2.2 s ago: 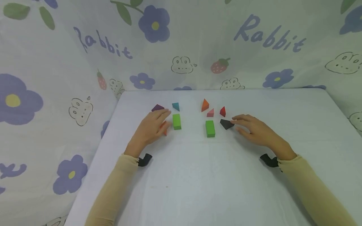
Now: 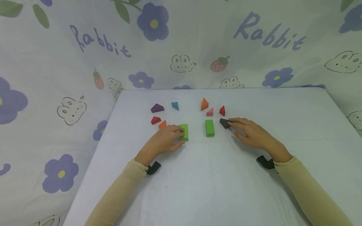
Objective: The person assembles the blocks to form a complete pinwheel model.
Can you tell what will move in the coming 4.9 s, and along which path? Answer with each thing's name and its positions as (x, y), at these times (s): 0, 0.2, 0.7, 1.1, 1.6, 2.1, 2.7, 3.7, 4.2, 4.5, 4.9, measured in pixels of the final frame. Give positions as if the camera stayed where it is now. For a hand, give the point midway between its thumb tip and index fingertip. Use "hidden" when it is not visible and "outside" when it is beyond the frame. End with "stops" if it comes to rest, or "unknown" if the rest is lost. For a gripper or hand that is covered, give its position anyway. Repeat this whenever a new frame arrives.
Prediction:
green rectangular block: (184, 132) (185, 134) (186, 138) (187, 140) (187, 140) hidden hidden (186, 140) stops
green rectangular block: (210, 128) (210, 128) (210, 128) (210, 128) (210, 128) (210, 128) (210, 127) (184, 123) stops
left hand: (181, 140) (181, 142) (182, 146) (182, 147) (183, 146) (199, 140) (209, 139) (185, 134) (183, 136) (182, 135) (180, 133)

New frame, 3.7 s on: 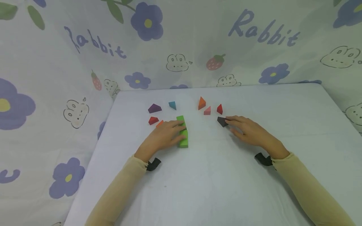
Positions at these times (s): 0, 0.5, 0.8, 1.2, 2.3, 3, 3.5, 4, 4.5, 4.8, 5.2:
right hand: (226, 127) (226, 127) (226, 127) (226, 127) (226, 127) (226, 127) (226, 127) (224, 124) (210, 113) (206, 115) (204, 116)

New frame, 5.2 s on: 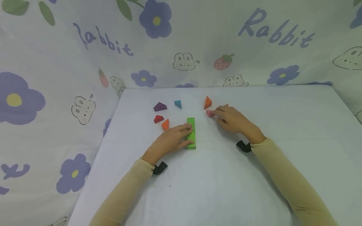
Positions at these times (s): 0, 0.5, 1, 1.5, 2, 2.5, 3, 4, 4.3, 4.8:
small pink block: (210, 114) (200, 115) (194, 114) (190, 115) stops
right hand: (211, 116) (200, 119) (195, 117) (192, 119) (192, 120) (191, 120) (191, 121) (196, 116) (191, 120) (190, 121)

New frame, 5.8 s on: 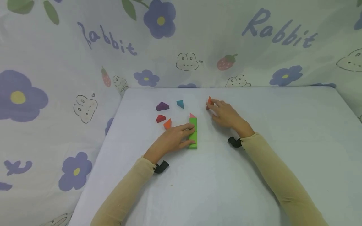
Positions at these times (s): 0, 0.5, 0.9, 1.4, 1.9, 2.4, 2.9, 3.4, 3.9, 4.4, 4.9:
orange wedge block: (210, 102) (208, 106) (210, 109) (208, 111) (208, 111) (204, 110) (203, 110) (198, 112) (197, 114) stops
right hand: (207, 109) (208, 111) (208, 110) (209, 111) (209, 112) (207, 114) (206, 115) (201, 117) (199, 119) stops

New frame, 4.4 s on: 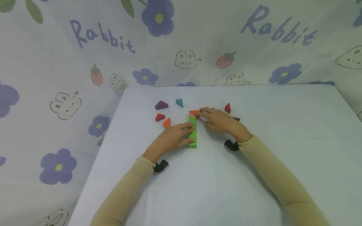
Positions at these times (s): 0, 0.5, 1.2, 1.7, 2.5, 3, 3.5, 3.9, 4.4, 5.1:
small red block: (228, 108) (228, 108) (228, 108) (228, 108) (228, 108) (226, 107) (224, 106) (224, 107) (222, 106) (218, 108)
right hand: (198, 118) (198, 119) (194, 117) (194, 118) (233, 108) (226, 111) (223, 111) (221, 111) stops

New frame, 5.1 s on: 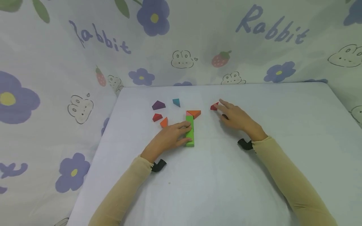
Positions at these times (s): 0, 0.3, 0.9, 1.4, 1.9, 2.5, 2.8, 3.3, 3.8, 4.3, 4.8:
small red block: (214, 107) (214, 107) (201, 106) (198, 107) (197, 107) (194, 107) stops
right hand: (216, 111) (215, 111) (203, 111) (201, 108) (200, 108) (197, 109) (196, 110) (194, 112) (194, 112) (194, 114) (197, 115)

